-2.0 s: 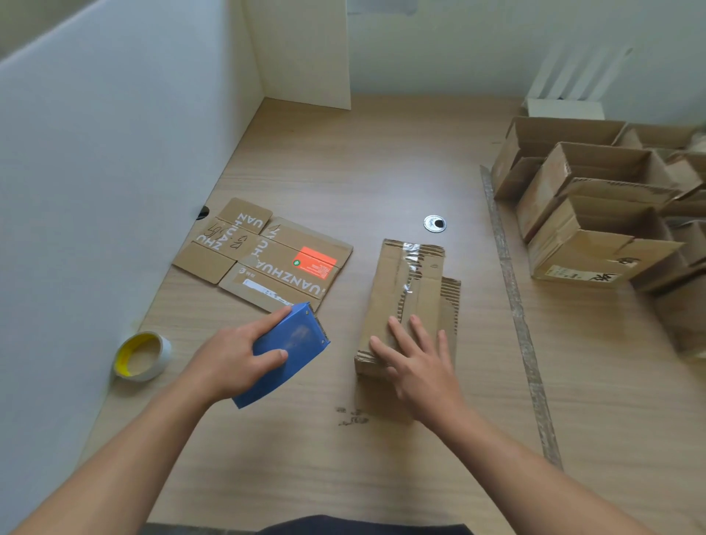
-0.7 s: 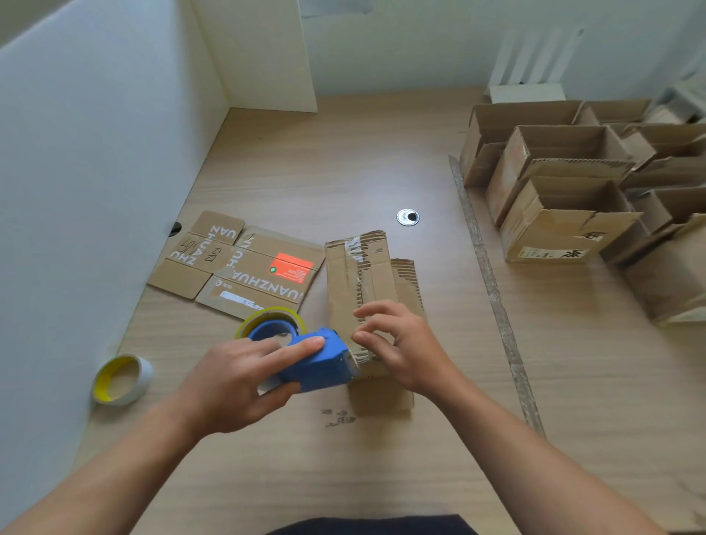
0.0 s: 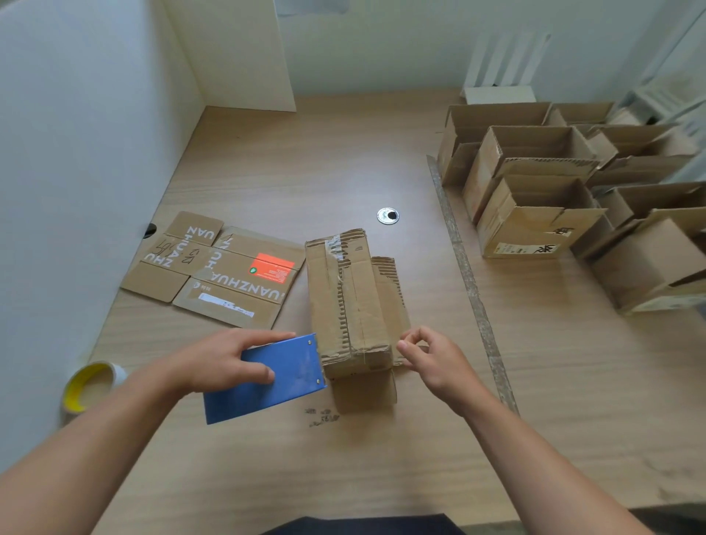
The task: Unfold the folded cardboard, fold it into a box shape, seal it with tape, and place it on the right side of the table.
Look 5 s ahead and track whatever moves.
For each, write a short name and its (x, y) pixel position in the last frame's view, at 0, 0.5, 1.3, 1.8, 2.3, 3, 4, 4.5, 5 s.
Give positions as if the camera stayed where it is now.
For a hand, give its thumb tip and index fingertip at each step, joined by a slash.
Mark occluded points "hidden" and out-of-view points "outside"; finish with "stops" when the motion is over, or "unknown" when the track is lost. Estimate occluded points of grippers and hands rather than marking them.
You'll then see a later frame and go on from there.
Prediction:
brown cardboard box with taped seam: (355, 309) (356, 307) (351, 304) (352, 302) (346, 302) (345, 294) (348, 297) (352, 301) (372, 329)
blue tape dispenser: (267, 377) (283, 372) (280, 374) (285, 369) (285, 367) (236, 374) (281, 357) (270, 366) (258, 354)
left hand: (271, 374)/(299, 336) (293, 367)/(320, 340) (291, 370)/(319, 340) (297, 365)/(323, 335) (297, 363)/(323, 330) (246, 370)/(273, 332) (289, 343)/(293, 328) (271, 355)/(272, 312) (256, 341)/(255, 298)
right hand: (395, 342)/(402, 353) (397, 340)/(395, 351) (392, 340)/(395, 350) (387, 347)/(398, 349) (360, 346)/(339, 317) (350, 340)/(342, 317) (319, 336)/(330, 319) (326, 351)/(325, 302) (342, 345)/(352, 292)

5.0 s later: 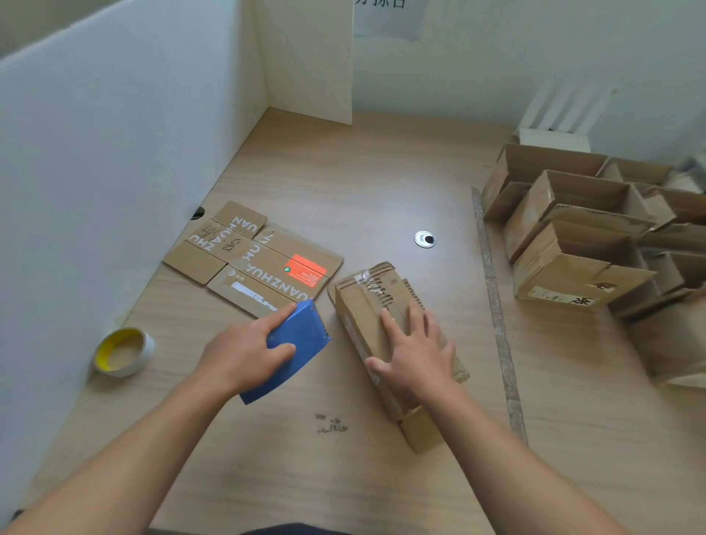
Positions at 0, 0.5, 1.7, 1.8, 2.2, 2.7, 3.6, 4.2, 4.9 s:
brown cardboard box with taped seam: (397, 347) (422, 346) (379, 324) (382, 323) (382, 323) (382, 323) (382, 323) (382, 322) (374, 318)
blue tape dispenser: (286, 350) (288, 342) (303, 348) (306, 348) (316, 350) (340, 366) (311, 379) (305, 376) (306, 376)
left hand: (287, 337)/(292, 295) (288, 332)/(291, 288) (296, 362)/(311, 308) (298, 367)/(315, 311) (311, 372)/(330, 328) (323, 389)/(352, 337) (323, 373)/(345, 353) (316, 368)/(340, 344) (318, 370)/(338, 342)
right hand: (366, 357)/(383, 307) (353, 345)/(374, 302) (379, 381)/(365, 348) (376, 373)/(370, 340) (371, 345)/(373, 302) (384, 348)/(388, 357) (427, 371)/(432, 382) (412, 375)/(423, 386) (410, 365)/(410, 343)

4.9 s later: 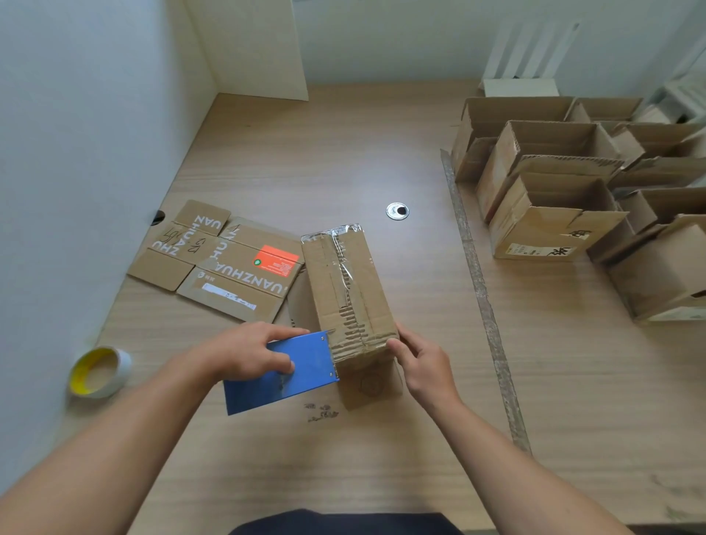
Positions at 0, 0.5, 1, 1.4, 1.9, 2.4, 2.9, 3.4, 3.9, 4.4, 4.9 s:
brown cardboard box with taped seam: (347, 301) (343, 301) (342, 300) (341, 298) (345, 302) (346, 304) (344, 300) (344, 298) (346, 293) (355, 300) (362, 322)
blue tape dispenser: (281, 372) (278, 371) (241, 380) (267, 367) (281, 366) (215, 385) stops
left hand: (294, 363)/(313, 331) (291, 367)/(313, 331) (260, 375)/(281, 337) (284, 358)/(302, 320) (284, 359)/(289, 318) (245, 390)/(228, 346) (328, 357)/(312, 330) (321, 351)/(308, 330) (319, 336)/(311, 324) (311, 326)/(312, 319) (313, 325)/(309, 313)
right hand: (390, 342)/(389, 321) (358, 357)/(344, 329) (358, 352)/(346, 330) (353, 349)/(345, 326) (347, 348)/(340, 330) (370, 346)/(382, 305) (360, 358)/(378, 309) (373, 358)/(368, 316) (350, 345)/(380, 302) (366, 343)/(385, 311) (368, 309)/(417, 248)

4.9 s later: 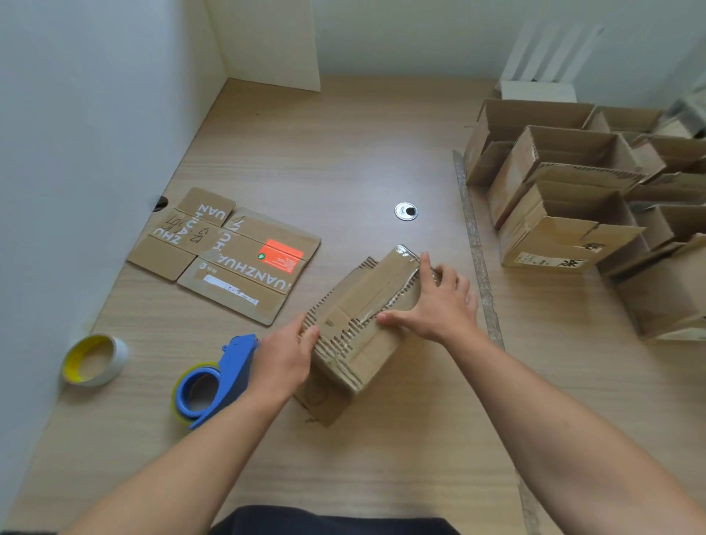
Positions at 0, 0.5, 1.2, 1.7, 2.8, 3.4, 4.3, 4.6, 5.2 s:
brown cardboard box with taped seam: (366, 325) (365, 317) (366, 329) (374, 338) (367, 323) (370, 322) (364, 322) (363, 322) (353, 320)
flattened cardboard with orange label: (225, 255) (225, 255) (225, 255) (224, 243) (224, 234) stops
left hand: (316, 325)/(313, 313) (354, 326)/(285, 306) (305, 314)/(285, 296) (312, 298)/(302, 281) (355, 389)/(330, 353) (342, 376)/(332, 353) (320, 364)/(331, 364) (325, 363)/(333, 362) (308, 351)/(316, 342)
right hand: (374, 312)/(427, 251) (385, 299)/(435, 285) (421, 307)/(434, 310) (435, 329)/(439, 316) (390, 368)/(407, 341) (376, 365)/(397, 341) (385, 363)/(395, 343) (382, 365)/(392, 343) (367, 371)/(378, 342)

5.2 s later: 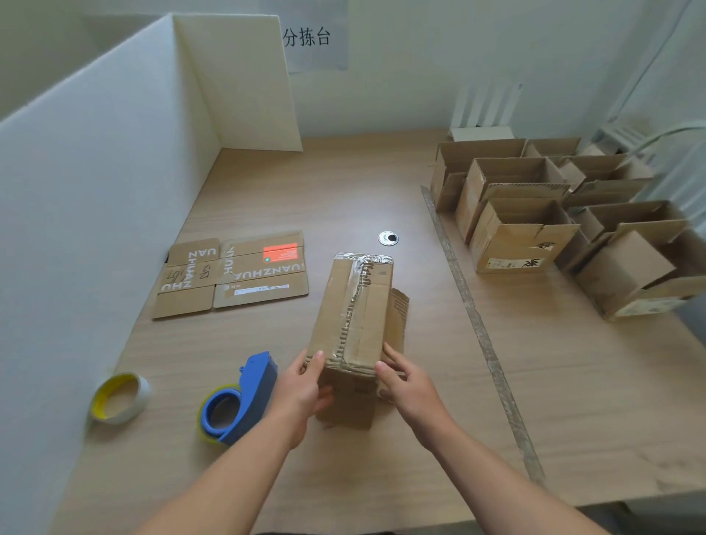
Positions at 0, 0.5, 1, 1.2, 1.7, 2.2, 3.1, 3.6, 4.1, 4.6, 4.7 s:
brown cardboard box with taped seam: (355, 322) (368, 348) (366, 352) (363, 329) (361, 341) (360, 371) (366, 363) stops
left hand: (321, 352)/(325, 346) (318, 363)/(325, 345) (294, 345)/(306, 326) (302, 337)/(306, 310) (303, 361)/(305, 334) (299, 380)/(284, 336) (314, 391)/(323, 362) (316, 370)/(312, 318) (313, 332)/(313, 322) (312, 334)/(312, 315) (309, 335)/(310, 311)
right hand: (373, 362)/(379, 340) (373, 300)/(432, 251) (421, 293)/(428, 271) (447, 281)/(436, 285) (444, 351)/(439, 335) (426, 385)/(450, 341) (432, 359)/(440, 331) (428, 351)/(440, 322) (441, 353)/(445, 331) (439, 355)/(442, 337) (441, 359)/(443, 341)

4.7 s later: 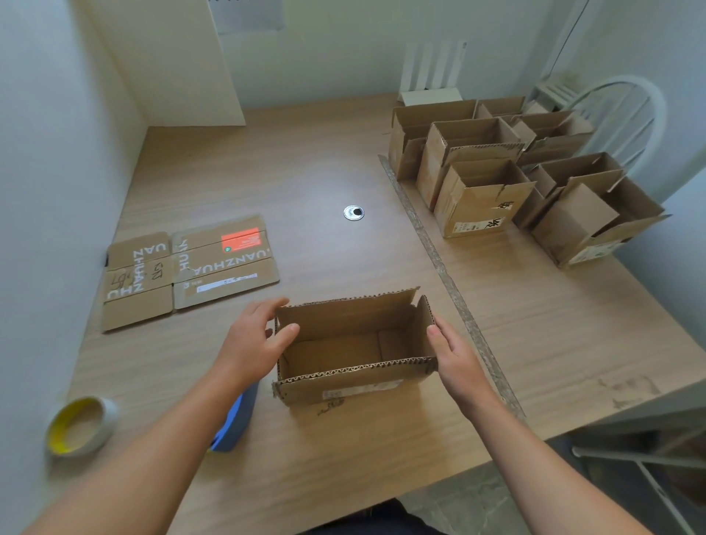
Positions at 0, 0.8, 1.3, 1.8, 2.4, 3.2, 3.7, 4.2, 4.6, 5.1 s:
brown cardboard box with taped seam: (354, 347) (357, 353) (359, 361) (377, 335) (490, 300) (547, 236) (542, 249) (541, 230) (548, 225) (561, 226)
left hand: (293, 325)/(290, 299) (269, 397)/(281, 365) (280, 390)/(287, 344) (306, 347)/(293, 310) (410, 300)/(402, 267) (499, 261)/(467, 233) (502, 242)/(456, 232) (488, 224)/(484, 207) (494, 216)/(463, 203) (465, 211)/(456, 191)
right hand: (429, 329)/(428, 311) (438, 362)/(424, 346) (416, 383)/(436, 338) (432, 348)/(462, 311) (542, 322)/(572, 298) (571, 257)/(587, 235) (574, 261)/(585, 237) (569, 247)/(583, 232) (595, 236)/(604, 224) (541, 201)/(532, 196)

